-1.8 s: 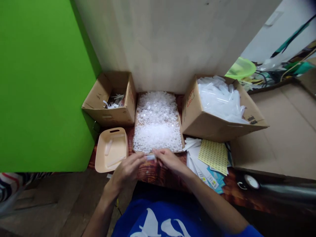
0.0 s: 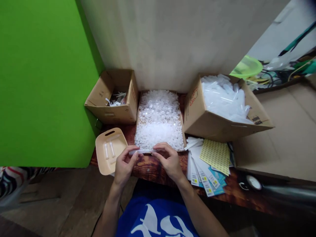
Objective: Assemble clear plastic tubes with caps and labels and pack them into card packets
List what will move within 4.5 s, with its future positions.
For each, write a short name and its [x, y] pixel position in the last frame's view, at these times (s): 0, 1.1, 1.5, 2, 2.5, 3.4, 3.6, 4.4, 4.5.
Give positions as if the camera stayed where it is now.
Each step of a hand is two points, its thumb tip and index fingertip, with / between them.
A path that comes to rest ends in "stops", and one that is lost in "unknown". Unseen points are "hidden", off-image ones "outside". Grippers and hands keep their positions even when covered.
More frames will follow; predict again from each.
yellow sticker sheet: [215, 155] [215, 155] [215, 155] [215, 152] [212, 156] [185, 159] [178, 157] [170, 154] [170, 154]
clear plastic tube: [145, 151] [154, 158] [151, 159] [123, 153] hidden hidden hidden hidden hidden
left hand: [138, 151]/[139, 149] [154, 161]/[156, 156] [146, 161]/[149, 159] [125, 162]/[123, 158] [128, 156]/[129, 154] [184, 164]/[188, 159] [180, 164]/[183, 163] [174, 160]/[176, 161] [174, 159]/[177, 161]
right hand: [154, 152]/[154, 150] [160, 151]/[161, 163] [151, 157]/[150, 161] [198, 160]/[200, 153] [202, 170]/[196, 166] [190, 164]/[185, 164] [183, 164]/[179, 165] [178, 161]/[172, 161] [179, 161]/[173, 161]

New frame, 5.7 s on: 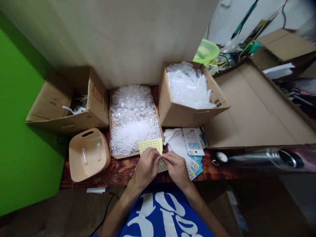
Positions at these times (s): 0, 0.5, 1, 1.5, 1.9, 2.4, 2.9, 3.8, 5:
yellow sticker sheet: [152, 153] [170, 148] [175, 146] stops
clear plastic tube: hidden hidden hidden [154, 153] [153, 152] [153, 154] [164, 157] [152, 155] [160, 137]
left hand: [158, 156]/[161, 157] [159, 154]/[161, 158] [146, 152]/[148, 154] [147, 151]/[148, 156] [147, 152]/[148, 156] [142, 152]/[141, 152] [133, 171]/[132, 166] [145, 153]/[146, 153] [140, 132]/[138, 130]
right hand: [163, 157]/[158, 159] [181, 149]/[180, 148] [187, 101]/[187, 102] [156, 155]/[149, 156] [155, 155]/[149, 155] [153, 157]/[148, 158] [162, 149]/[160, 156] [155, 156]/[155, 156] [157, 140]/[156, 137]

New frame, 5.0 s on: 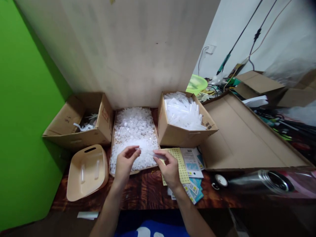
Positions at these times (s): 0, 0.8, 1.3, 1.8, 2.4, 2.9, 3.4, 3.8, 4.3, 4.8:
clear plastic tube: [158, 155] [148, 167] [145, 172] [89, 167] stops
clear plastic tube: hidden hidden hidden hidden [187, 126] [166, 162] [152, 170] [154, 170] [167, 160] [158, 168]
left hand: [140, 149]/[138, 147] [142, 166]/[145, 165] [140, 174]/[144, 174] [85, 178]/[85, 173] [146, 161]/[149, 160] [147, 161]/[149, 160] [145, 169]/[146, 170] [149, 168]/[150, 169] [132, 135]/[134, 134] [143, 163]/[141, 163]
right hand: [155, 157]/[154, 154] [150, 166]/[150, 166] [145, 169]/[145, 173] [174, 129]/[171, 128] [182, 126]/[182, 123] [166, 163]/[165, 161] [158, 171]/[152, 168] [159, 171]/[152, 167] [166, 162]/[162, 156] [155, 170]/[152, 168]

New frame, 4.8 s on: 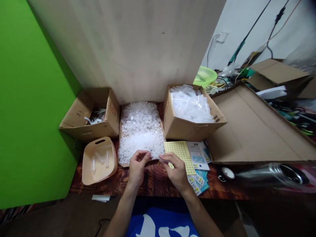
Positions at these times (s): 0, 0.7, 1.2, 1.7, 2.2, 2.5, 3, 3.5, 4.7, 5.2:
yellow sticker sheet: [179, 157] [179, 157] [178, 158] [167, 159] [149, 162] [152, 162] stops
clear plastic tube: [164, 159] [158, 167] [183, 160] [190, 181] [169, 170] stops
left hand: [150, 153]/[148, 154] [152, 165]/[155, 167] [167, 164]/[168, 164] [159, 162]/[158, 162] [154, 168]/[156, 165] [156, 168]/[159, 167] [156, 167]/[158, 168] [155, 166]/[158, 168] stops
right hand: [161, 160]/[158, 158] [160, 166]/[158, 166] [184, 159]/[183, 161] [183, 165]/[181, 163] [159, 169]/[156, 167] stops

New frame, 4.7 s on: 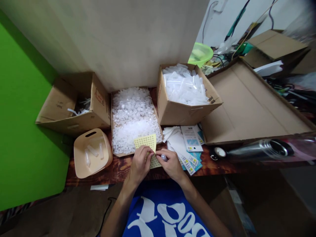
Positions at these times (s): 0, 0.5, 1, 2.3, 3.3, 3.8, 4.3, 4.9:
left hand: [151, 153]/[154, 154] [150, 152]/[152, 154] [152, 152]/[153, 155] [152, 152]/[153, 154] [154, 152]/[154, 156] [162, 153]/[162, 156] stops

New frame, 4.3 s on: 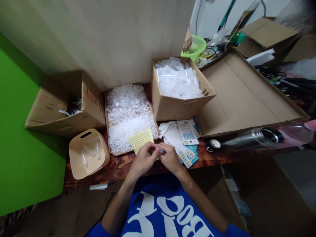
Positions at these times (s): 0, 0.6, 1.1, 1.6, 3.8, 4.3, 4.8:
yellow sticker sheet: [143, 144] [140, 144] [137, 145] [134, 146] hidden hidden [150, 162]
clear plastic tube: [161, 151] [160, 152] hidden hidden [87, 158] stops
clear plastic tube: hidden hidden hidden hidden [189, 92] [191, 84] [194, 114]

